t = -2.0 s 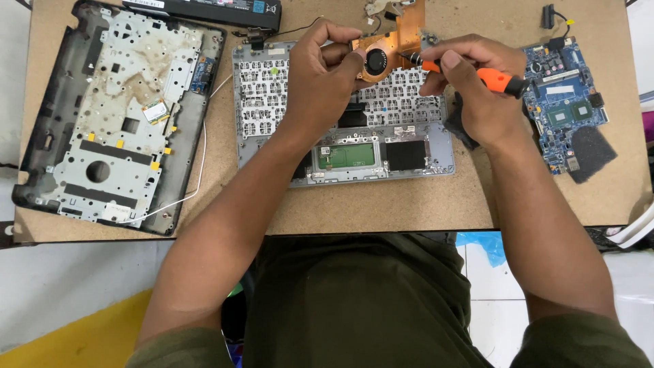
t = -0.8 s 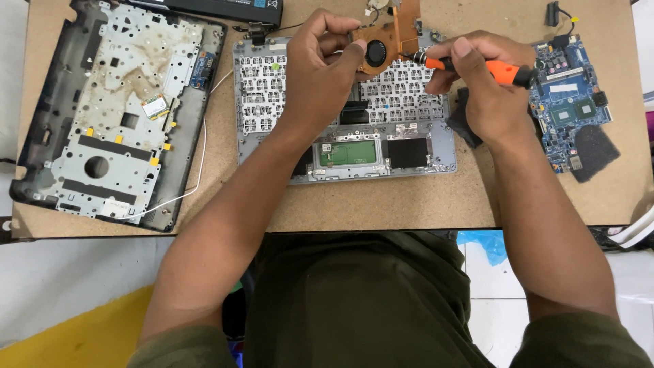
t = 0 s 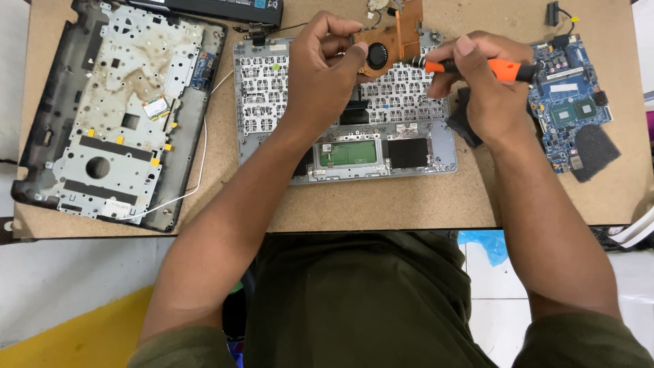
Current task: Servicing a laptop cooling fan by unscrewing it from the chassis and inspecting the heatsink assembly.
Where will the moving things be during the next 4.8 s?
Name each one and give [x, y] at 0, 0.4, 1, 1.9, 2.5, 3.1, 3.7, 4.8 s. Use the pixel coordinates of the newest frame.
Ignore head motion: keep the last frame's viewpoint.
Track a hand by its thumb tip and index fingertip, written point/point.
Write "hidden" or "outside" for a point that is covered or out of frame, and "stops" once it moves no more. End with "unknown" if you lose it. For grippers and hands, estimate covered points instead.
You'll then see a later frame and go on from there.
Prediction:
orange and black screwdriver: [480, 68] [472, 67] [474, 68] [465, 67] [468, 63] [474, 61] [484, 56] [483, 55]
right hand: [461, 42]/[432, 57] [451, 49]/[427, 55] [454, 47]/[428, 58] [451, 53]/[422, 58] [452, 48]/[425, 51] [465, 42]/[431, 45] [477, 33]/[444, 37] [464, 41]/[454, 24]

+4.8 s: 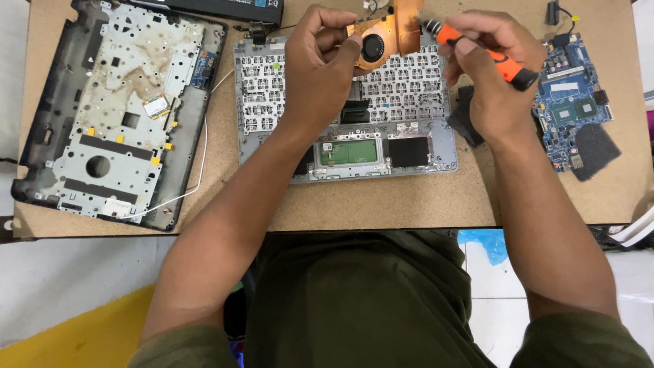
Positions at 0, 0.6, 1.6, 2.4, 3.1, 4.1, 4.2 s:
orange and black screwdriver: [483, 54] [478, 61] [490, 54] [484, 59] [490, 66] [497, 61] [497, 61]
right hand: [465, 40]/[455, 23] [458, 43]/[443, 41] [473, 34]/[456, 37] [463, 42]/[448, 42] [464, 40]/[455, 57] [488, 25]/[460, 52] [490, 25]/[460, 52]

